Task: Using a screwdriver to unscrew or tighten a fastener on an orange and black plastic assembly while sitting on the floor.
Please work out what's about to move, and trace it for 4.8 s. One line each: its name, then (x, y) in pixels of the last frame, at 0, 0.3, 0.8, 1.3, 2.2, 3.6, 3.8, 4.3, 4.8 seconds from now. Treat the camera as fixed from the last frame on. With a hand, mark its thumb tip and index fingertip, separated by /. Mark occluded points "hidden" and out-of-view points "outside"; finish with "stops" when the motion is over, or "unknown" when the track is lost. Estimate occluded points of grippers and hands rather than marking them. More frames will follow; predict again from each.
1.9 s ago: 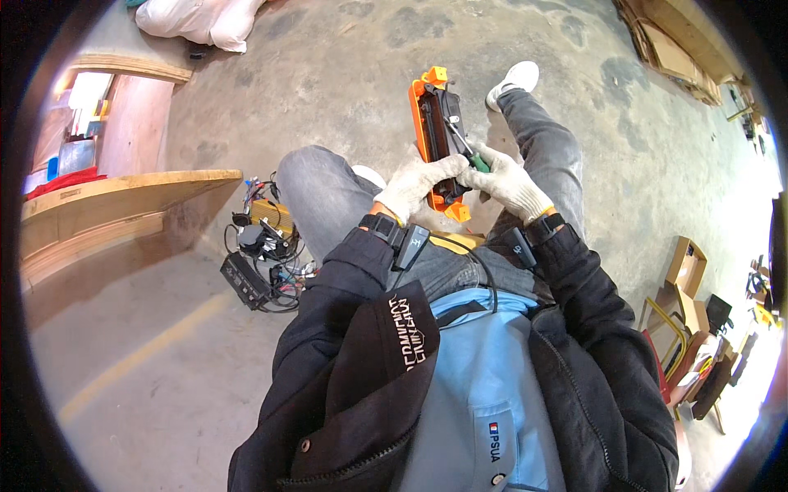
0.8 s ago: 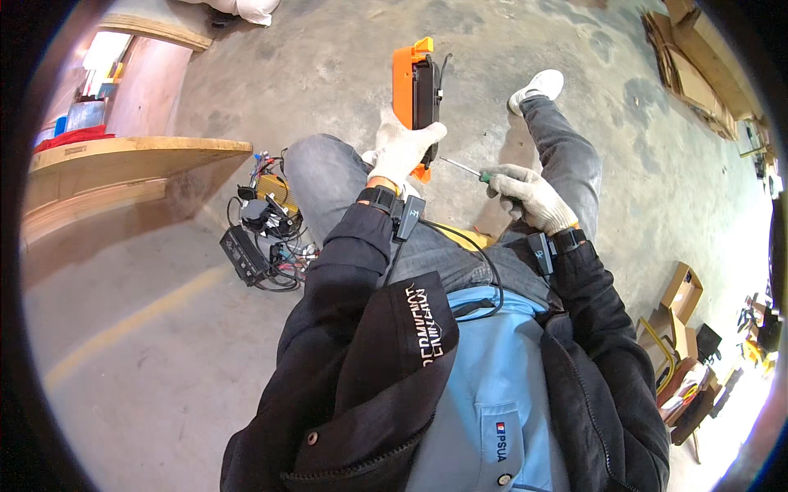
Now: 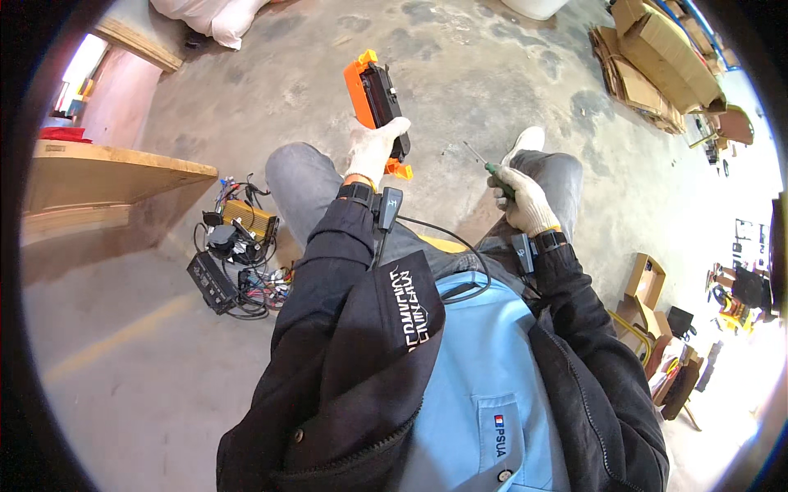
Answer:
orange and black toner cartridge: (378, 111) (382, 113) (372, 119) (369, 121) (431, 137) (394, 137) stops
green-handled screwdriver: (489, 167) (490, 158) (482, 157) (486, 155) (501, 155) (479, 158) stops
left hand: (406, 124)/(390, 123) (408, 128)/(395, 128) (398, 129)/(383, 130) (394, 130)/(381, 131) (448, 156)/(432, 144) (417, 151)/(397, 150) (420, 152)/(398, 151) (417, 158)/(390, 152) (416, 152)/(400, 146)
right hand: (498, 169)/(488, 170) (501, 161)/(493, 164) (493, 158)/(485, 162) (496, 156)/(487, 160) (506, 156)/(502, 163) (488, 158)/(477, 159) (486, 158)/(475, 156) (490, 161)/(479, 158) (489, 163)/(480, 162)

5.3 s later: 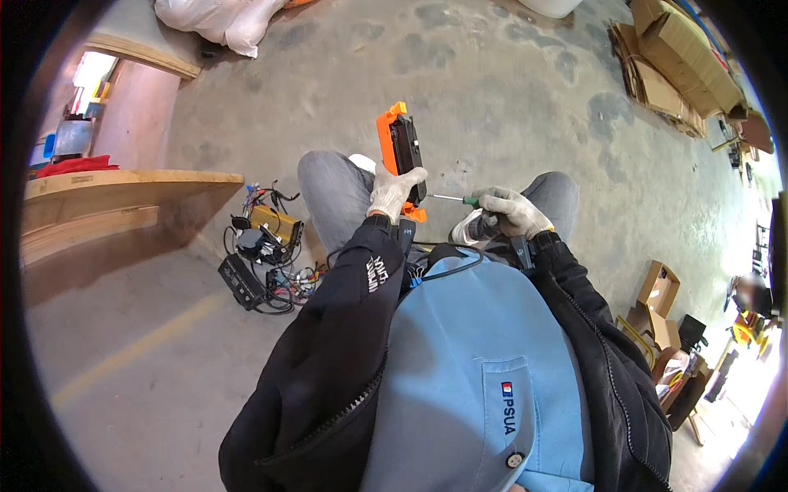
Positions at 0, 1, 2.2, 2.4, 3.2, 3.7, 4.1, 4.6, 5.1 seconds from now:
orange and black toner cartridge: (401, 159) (404, 162) (404, 166) (402, 169) (398, 170) (400, 171) (402, 173) stops
green-handled screwdriver: (468, 200) (459, 207) (455, 210) (453, 209) (453, 207) (453, 213) (455, 209) (451, 222) (454, 213)
left hand: (424, 171)/(401, 166) (422, 178)/(397, 171) (422, 182)/(391, 173) (422, 183)/(389, 173) (414, 183)/(389, 178) (418, 183)/(384, 175) (420, 184)/(386, 178) (422, 190)/(391, 177) (422, 187)/(397, 180)
right hand: (482, 200)/(472, 198) (475, 204)/(467, 206) (472, 206)/(473, 216) (470, 205)/(466, 209) (466, 208)/(463, 210) (466, 206)/(469, 221) (466, 202)/(460, 208) (458, 219)/(463, 235) (463, 213)/(461, 211)

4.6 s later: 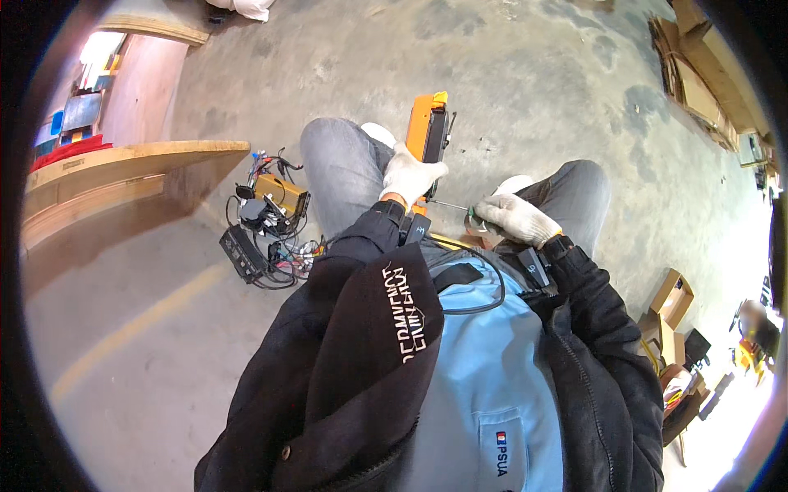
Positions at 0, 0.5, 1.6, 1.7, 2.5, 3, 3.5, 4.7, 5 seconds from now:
green-handled screwdriver: (469, 210) (473, 200) (474, 195) (473, 199) (472, 193) stops
right hand: (477, 208)/(481, 225) (483, 202)/(481, 198) (495, 169)/(486, 186) (492, 175)/(487, 197) (489, 176)/(486, 185) (490, 187)/(490, 184) (492, 178)/(492, 188) (492, 182)/(489, 181) (495, 179)/(494, 192)

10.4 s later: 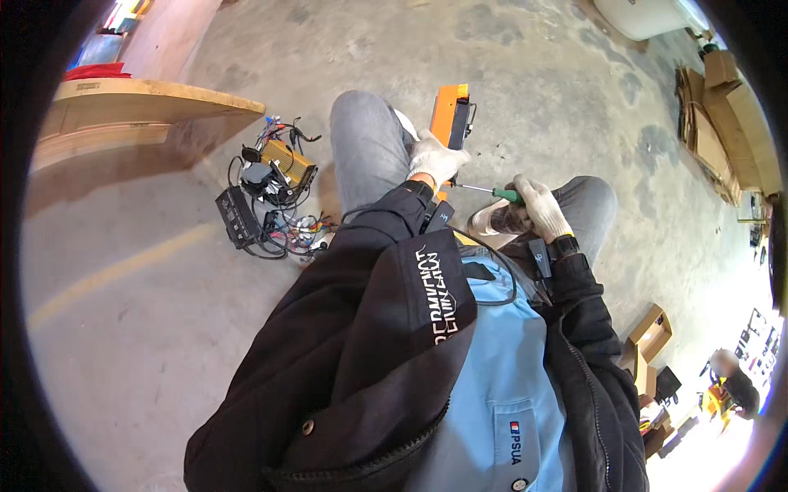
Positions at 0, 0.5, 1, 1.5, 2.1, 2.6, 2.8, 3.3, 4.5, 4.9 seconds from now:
orange and black toner cartridge: (447, 140) (447, 139) (445, 139) (445, 138) (446, 139) (444, 138) (448, 137) (452, 136) (467, 142) (461, 145)
green-handled screwdriver: (492, 192) (495, 187) (494, 188) (494, 187) (495, 187) (510, 176) (523, 157) (499, 175) (490, 177) (487, 180)
left hand: (461, 157)/(424, 138) (462, 158)/(424, 139) (460, 156)/(423, 136) (461, 157)/(426, 139) (461, 157)/(425, 140) (465, 152)/(428, 139) (468, 152)/(430, 140) (470, 152)/(438, 141) (481, 160)/(446, 144) (473, 160)/(451, 153)
right hand: (517, 178)/(510, 192) (518, 181)/(514, 175) (519, 177)/(512, 180) (520, 173)/(512, 178) (519, 184)/(515, 174) (533, 171)/(523, 179) (538, 165)/(519, 172) (476, 181)/(478, 192) (470, 188)/(474, 201) (468, 193)/(469, 198)

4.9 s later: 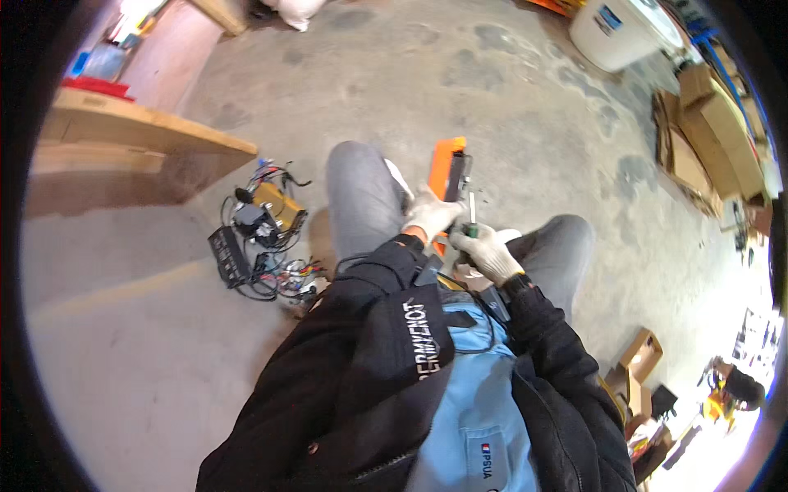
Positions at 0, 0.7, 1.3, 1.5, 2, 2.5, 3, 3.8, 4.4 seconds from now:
green-handled screwdriver: (472, 225) (506, 218) (512, 215) (510, 214) (513, 215) (511, 217) (510, 216) (509, 216) (515, 213)
left hand: (458, 206)/(436, 200) (455, 207)/(421, 193) (461, 209)/(427, 199) (458, 209)/(423, 197) (459, 211)/(423, 199) (453, 211)/(423, 199) (460, 205)/(443, 201) stops
right hand: (453, 238)/(455, 242) (490, 219)/(488, 230) (496, 218)/(495, 225) (496, 218)/(494, 225) (498, 218)/(497, 225) (496, 219)/(495, 226) (495, 220)/(495, 225) (493, 222)/(494, 224) (498, 216)/(497, 212)

